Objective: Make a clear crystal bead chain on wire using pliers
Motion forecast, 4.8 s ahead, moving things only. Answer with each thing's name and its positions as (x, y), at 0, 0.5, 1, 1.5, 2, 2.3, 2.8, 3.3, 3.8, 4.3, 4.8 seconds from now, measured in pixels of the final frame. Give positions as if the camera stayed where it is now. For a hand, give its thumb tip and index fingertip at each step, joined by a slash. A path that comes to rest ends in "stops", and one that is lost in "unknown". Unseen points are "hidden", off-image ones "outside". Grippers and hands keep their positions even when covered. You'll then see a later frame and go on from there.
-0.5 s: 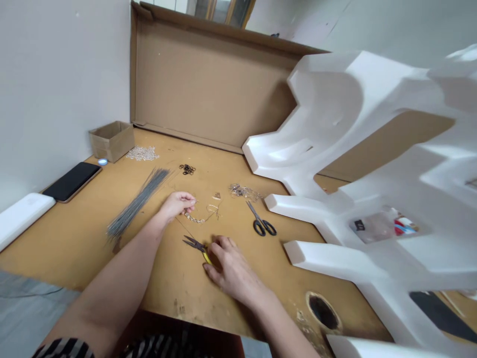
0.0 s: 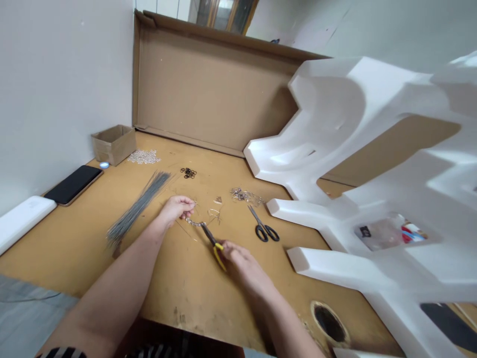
yellow-handled pliers: (215, 245) (211, 212) (210, 218) stops
right hand: (220, 247)/(220, 258) (208, 216)/(211, 224) (208, 221)/(214, 233) (207, 222)/(211, 231) stops

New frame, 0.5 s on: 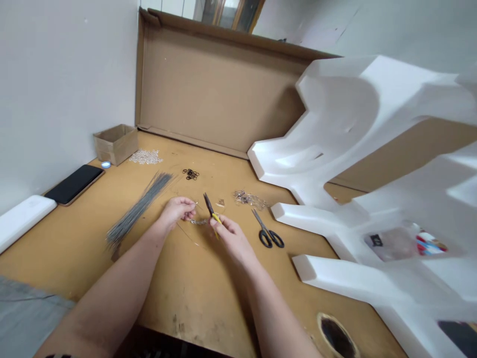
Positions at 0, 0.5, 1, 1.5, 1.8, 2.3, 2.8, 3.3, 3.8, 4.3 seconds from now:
right hand: (210, 220)/(213, 229) (209, 225)/(216, 238) (209, 226)/(213, 235) stops

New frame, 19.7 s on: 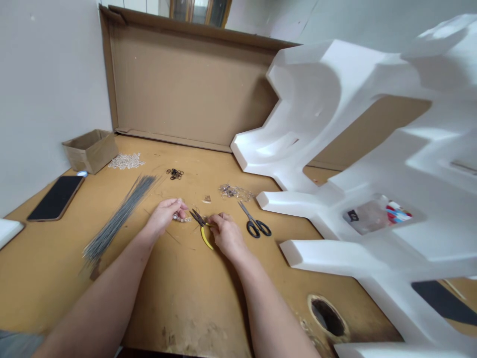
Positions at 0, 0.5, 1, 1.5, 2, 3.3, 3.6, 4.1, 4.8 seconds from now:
crystal bead chain on wire: (181, 219) (180, 218) (180, 218) (181, 222) (179, 222) (176, 226) stops
right hand: (214, 227)/(206, 224) (217, 220)/(211, 221) (198, 232)/(204, 223) (205, 230)/(204, 223) (207, 221)/(209, 224) (203, 234)/(210, 229) (201, 238)/(209, 230) (202, 237)/(210, 229) (204, 226)/(208, 230)

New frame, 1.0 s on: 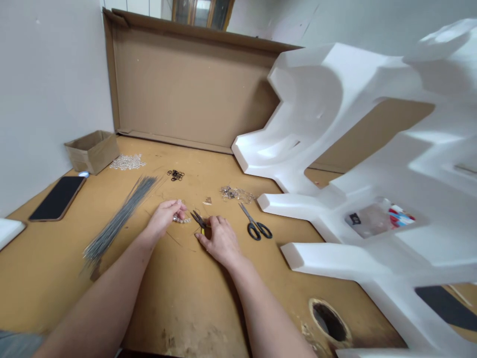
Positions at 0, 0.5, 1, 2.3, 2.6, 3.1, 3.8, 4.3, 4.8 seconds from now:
yellow-handled pliers: (203, 227) (205, 227) (210, 223) (209, 223) (207, 224) (207, 224) (209, 225) (206, 239) (206, 244)
crystal bead chain on wire: (180, 220) (182, 223) (179, 224) (177, 227) (176, 228) (176, 228) (174, 228) (172, 233) (172, 235)
left hand: (183, 199)/(186, 209) (183, 201)/(185, 210) (183, 199)/(183, 207) (185, 202)/(184, 209) (186, 203)/(184, 209) (186, 204)/(185, 209) (185, 204)/(183, 207) (188, 213)/(185, 214) (188, 218)/(187, 220)
right hand: (199, 233)/(204, 225) (205, 232)/(205, 224) (208, 223)/(210, 226) (204, 236)/(211, 231) (201, 240)/(210, 232) (202, 239)/(211, 231) (205, 228)/(208, 232) (208, 236)/(209, 254) (207, 242)/(212, 261)

